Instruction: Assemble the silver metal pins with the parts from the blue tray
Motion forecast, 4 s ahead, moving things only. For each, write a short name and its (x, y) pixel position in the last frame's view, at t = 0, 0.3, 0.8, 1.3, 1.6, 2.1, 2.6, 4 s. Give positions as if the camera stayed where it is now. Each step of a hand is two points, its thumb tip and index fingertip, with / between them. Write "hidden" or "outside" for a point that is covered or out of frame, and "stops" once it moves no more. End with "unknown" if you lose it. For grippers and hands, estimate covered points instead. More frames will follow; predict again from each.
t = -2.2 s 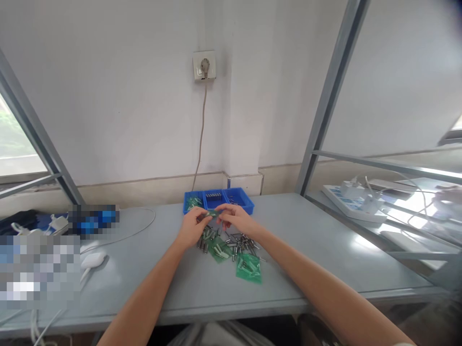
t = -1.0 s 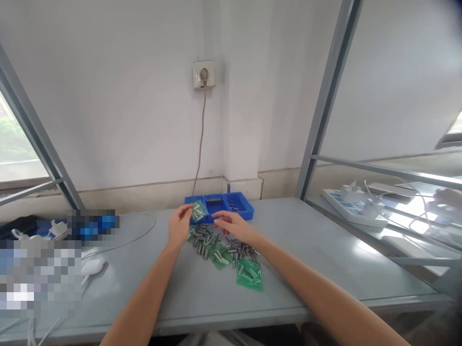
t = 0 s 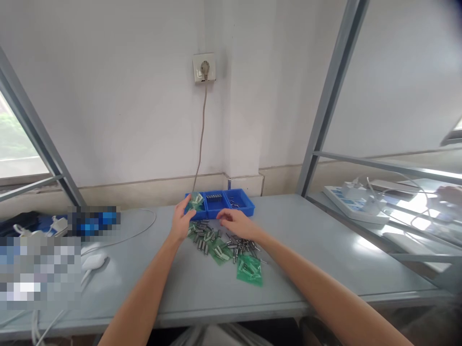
left hand: (194, 211)/(192, 196) (200, 219)/(197, 206) (205, 219)/(202, 210) (212, 218)/(213, 223) (215, 219)/(217, 224) (214, 220)/(212, 219) (214, 224)/(215, 224) (211, 223)/(212, 224)
right hand: (222, 222)/(217, 222) (223, 233)/(214, 230) (219, 237)/(214, 233) (218, 223)/(214, 210) (216, 224)/(212, 205) (217, 219)/(216, 219) (216, 221)/(215, 222) (214, 202)/(210, 201)

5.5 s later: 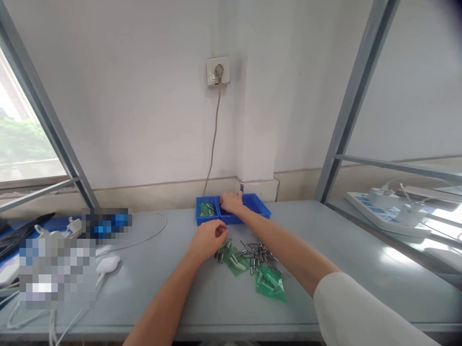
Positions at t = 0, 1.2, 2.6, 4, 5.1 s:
right hand: (224, 205)/(223, 205) (223, 205)/(223, 206) (243, 240)/(234, 243) (235, 219)/(236, 223) (249, 225)/(252, 229)

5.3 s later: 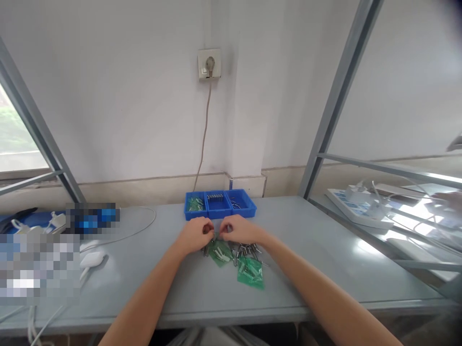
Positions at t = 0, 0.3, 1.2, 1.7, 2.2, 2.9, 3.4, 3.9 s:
small green plastic bag of metal pins: (222, 253) (222, 253) (222, 253) (222, 253) (222, 253) (221, 245) (227, 241) (226, 225)
right hand: (225, 236)/(222, 237) (222, 252)/(220, 243) (221, 257)/(219, 248) (221, 250)/(223, 250) (219, 260)/(218, 245) (218, 253)/(221, 237) (219, 233)/(224, 233) (218, 214)/(222, 214)

